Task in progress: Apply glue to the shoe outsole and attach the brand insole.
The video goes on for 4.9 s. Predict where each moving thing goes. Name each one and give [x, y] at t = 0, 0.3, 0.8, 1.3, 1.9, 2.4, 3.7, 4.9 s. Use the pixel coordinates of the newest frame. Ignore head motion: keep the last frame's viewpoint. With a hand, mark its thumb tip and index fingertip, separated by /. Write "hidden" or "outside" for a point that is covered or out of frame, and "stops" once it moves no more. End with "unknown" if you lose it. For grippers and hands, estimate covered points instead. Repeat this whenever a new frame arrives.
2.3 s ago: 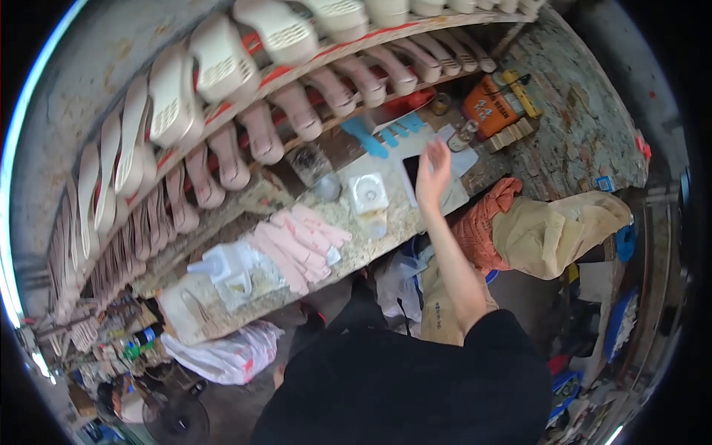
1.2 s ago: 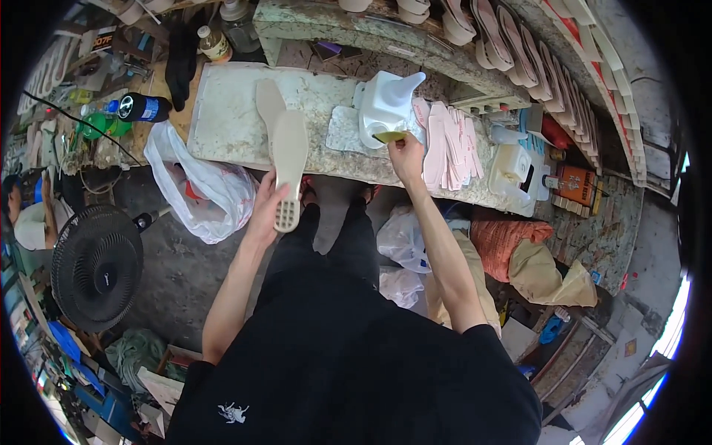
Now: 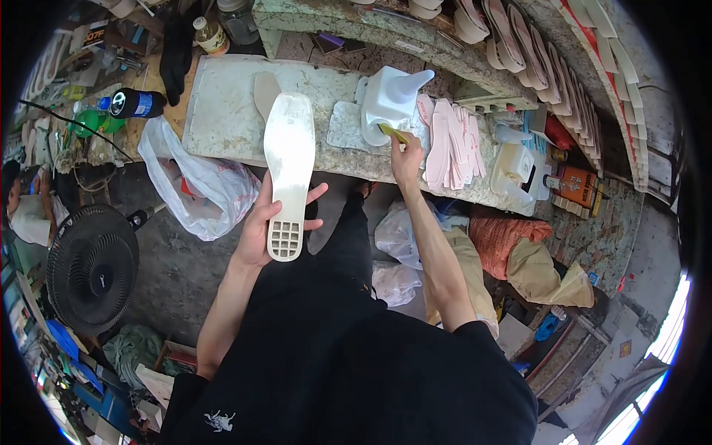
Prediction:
cream shoe outsole: [288, 175] [292, 174] [303, 180] [337, 167] [353, 186] [352, 195] [308, 145] [344, 181]
yellow glue brush: [393, 133] [387, 136] [388, 140] [398, 139] [414, 145] [406, 169] [349, 267] [434, 207]
left hand: [280, 202]/[284, 155] [274, 193]/[282, 155] [266, 189]/[295, 160] [312, 165]/[337, 152] [316, 194]/[345, 159] [296, 206]/[345, 166] [236, 152]/[302, 105] [272, 188]/[331, 143]
right hand: [395, 135]/[396, 131] [387, 138]/[387, 132] [386, 143]/[388, 140] [407, 143]/[402, 144] [414, 150]/[416, 139] [402, 174]/[405, 161] [362, 259]/[351, 246] [428, 197]/[429, 190]

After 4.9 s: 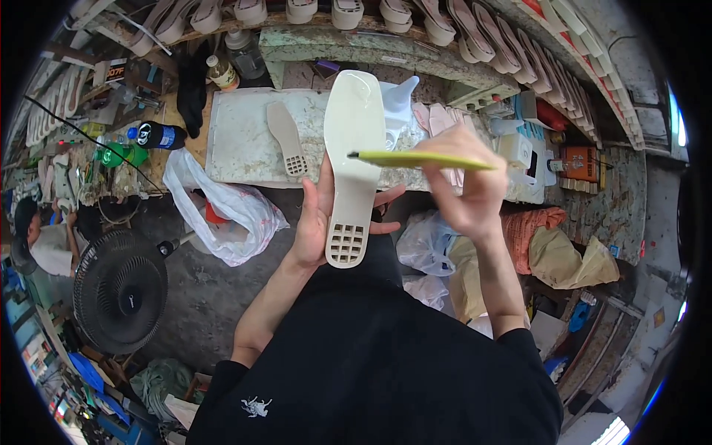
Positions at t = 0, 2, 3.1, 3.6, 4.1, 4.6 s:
cream shoe outsole: [354, 167] [313, 140] [319, 145] [326, 148] [345, 158] [345, 181]
yellow glue brush: [423, 160] [353, 283] [353, 263] [399, 214] [403, 175] [427, 133]
left hand: [296, 177]/[340, 142] [252, 145]/[298, 102] [267, 144]/[306, 107] [282, 145]/[312, 111] [304, 162]/[333, 129] [306, 188]/[333, 157]
right hand: [421, 163]/[418, 153] [363, 254]/[353, 239] [365, 268]/[353, 256] [404, 214]/[403, 204] [414, 182]/[415, 172] [424, 138]/[428, 134]

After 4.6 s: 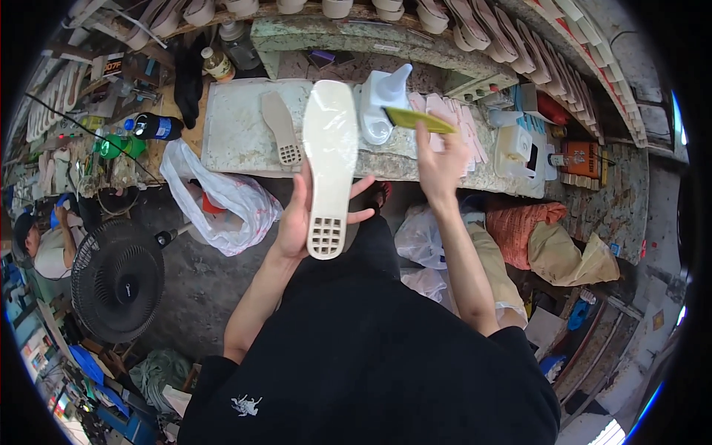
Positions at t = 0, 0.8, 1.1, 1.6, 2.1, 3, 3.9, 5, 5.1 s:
cream shoe outsole: [332, 167] [358, 161] [385, 155] [387, 153] [385, 165] [365, 146] hidden [315, 152] [315, 152]
yellow glue brush: [419, 120] [399, 117] [399, 117] [399, 117] [399, 117] hidden hidden [392, 130] [391, 129]
pink branded insole: hidden hidden hidden hidden hidden [383, 140] [368, 143] [314, 152] [315, 152]
left hand: [291, 172]/[321, 143] [328, 168]/[344, 143] [357, 162]/[371, 136] [362, 159]/[372, 135] [354, 176]/[372, 155] [359, 179]/[368, 132] unknown
right hand: [416, 125]/[420, 121] [429, 141]/[429, 118] [436, 123]/[433, 107] [433, 158]/[434, 148] [430, 113]/[424, 95] [397, 87]/[401, 66] [392, 88]/[412, 57] [395, 132]/[395, 130] [392, 132]/[392, 129]

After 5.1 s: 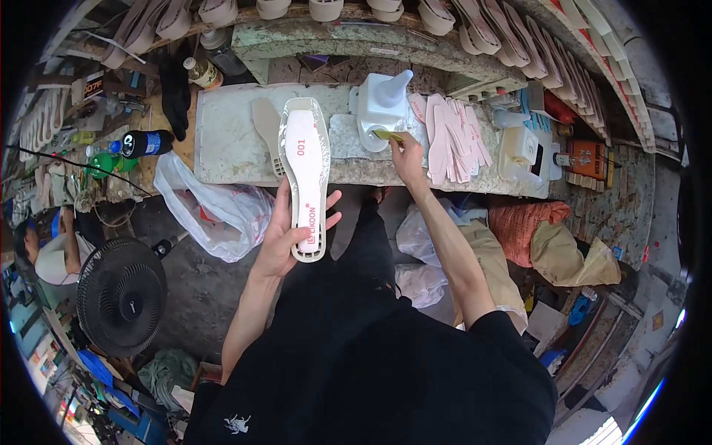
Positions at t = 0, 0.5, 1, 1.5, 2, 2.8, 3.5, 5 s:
cream shoe outsole: [306, 179] [311, 185] [323, 182] [351, 189] [344, 172] [355, 177] [297, 178] [604, 118]
yellow glue brush: [389, 136] [384, 144] [393, 140] [406, 146] [366, 242] [430, 170] [389, 136] hidden
pink branded insole: [306, 179] [311, 186] [323, 183] [351, 190] [344, 172] [355, 178] [296, 180] [605, 118]
left hand: [313, 232]/[295, 166] [317, 235]/[301, 171] [320, 230]/[315, 167] [336, 241]/[341, 169] [316, 209]/[333, 148] [313, 189]/[343, 152] [259, 199]/[283, 163] [353, 216]/[343, 209]
right hand: [391, 138]/[390, 135] [384, 146]/[385, 140] [408, 147]/[402, 148] [407, 157]/[405, 150] [376, 245]/[370, 231] [434, 179]/[439, 163] [389, 139]/[392, 136] [594, 121]/[604, 127]

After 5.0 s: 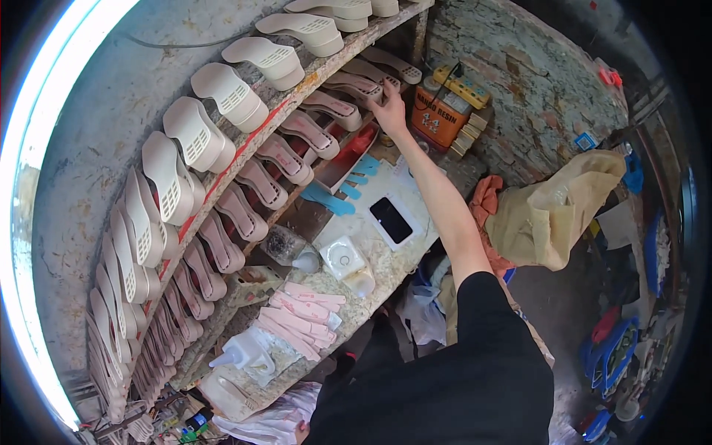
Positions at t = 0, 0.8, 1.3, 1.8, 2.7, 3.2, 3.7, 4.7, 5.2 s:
yellow glue brush: hidden hidden [262, 361] [263, 363] [268, 361] [270, 363] [275, 361] [216, 420] [211, 435]
cream shoe outsole: hidden hidden [232, 390] [243, 432] [231, 435] [234, 436] [235, 436] [222, 440] [217, 444]
left hand: [300, 406]/[296, 403] [314, 420]/[318, 423] [252, 392]/[245, 392] [253, 429]/[253, 422] [236, 436]/[236, 421] [238, 437]/[239, 421] [238, 436]/[241, 419] [227, 437]/[230, 417] [223, 441]/[226, 421]
right hand: [368, 101]/[387, 78] [378, 195]/[391, 178] [279, 371]/[278, 355] [264, 363]/[266, 360] [269, 362]/[269, 358] [271, 363]/[270, 359] [276, 363]/[275, 358] [225, 422]/[218, 422] [217, 433]/[208, 434]

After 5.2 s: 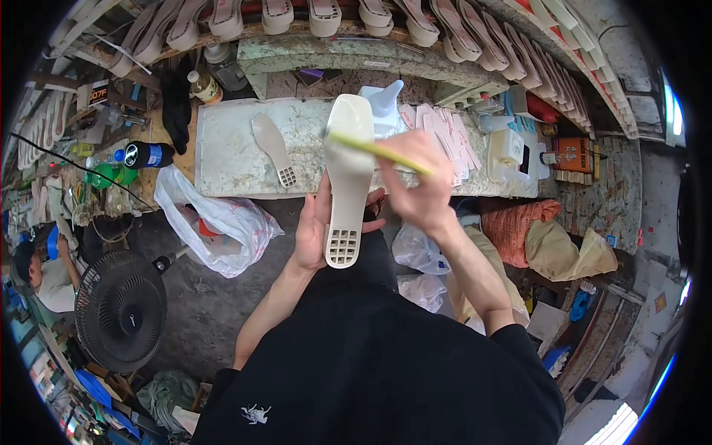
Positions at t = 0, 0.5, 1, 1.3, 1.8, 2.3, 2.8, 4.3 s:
yellow glue brush: [378, 152] [367, 208] [354, 263] [355, 237] [387, 228] [402, 142] [414, 76] [357, 272]
cream shoe outsole: [348, 181] [334, 167] [309, 151] [306, 147] [319, 162] [339, 180] [353, 197] [306, 157]
left hand: [303, 190]/[338, 160] [271, 181]/[326, 147] [244, 167]/[298, 122] [245, 163]/[293, 119] [261, 173]/[303, 132] [273, 200]/[317, 155] [285, 206]/[339, 169] [254, 166]/[294, 123]
right hand: [377, 159]/[372, 146] [370, 202]/[360, 192] [361, 256]/[344, 241] [361, 250]/[347, 234] [381, 231]/[371, 221] [403, 151]/[405, 139] [416, 91]/[414, 78] [365, 271]/[354, 261]

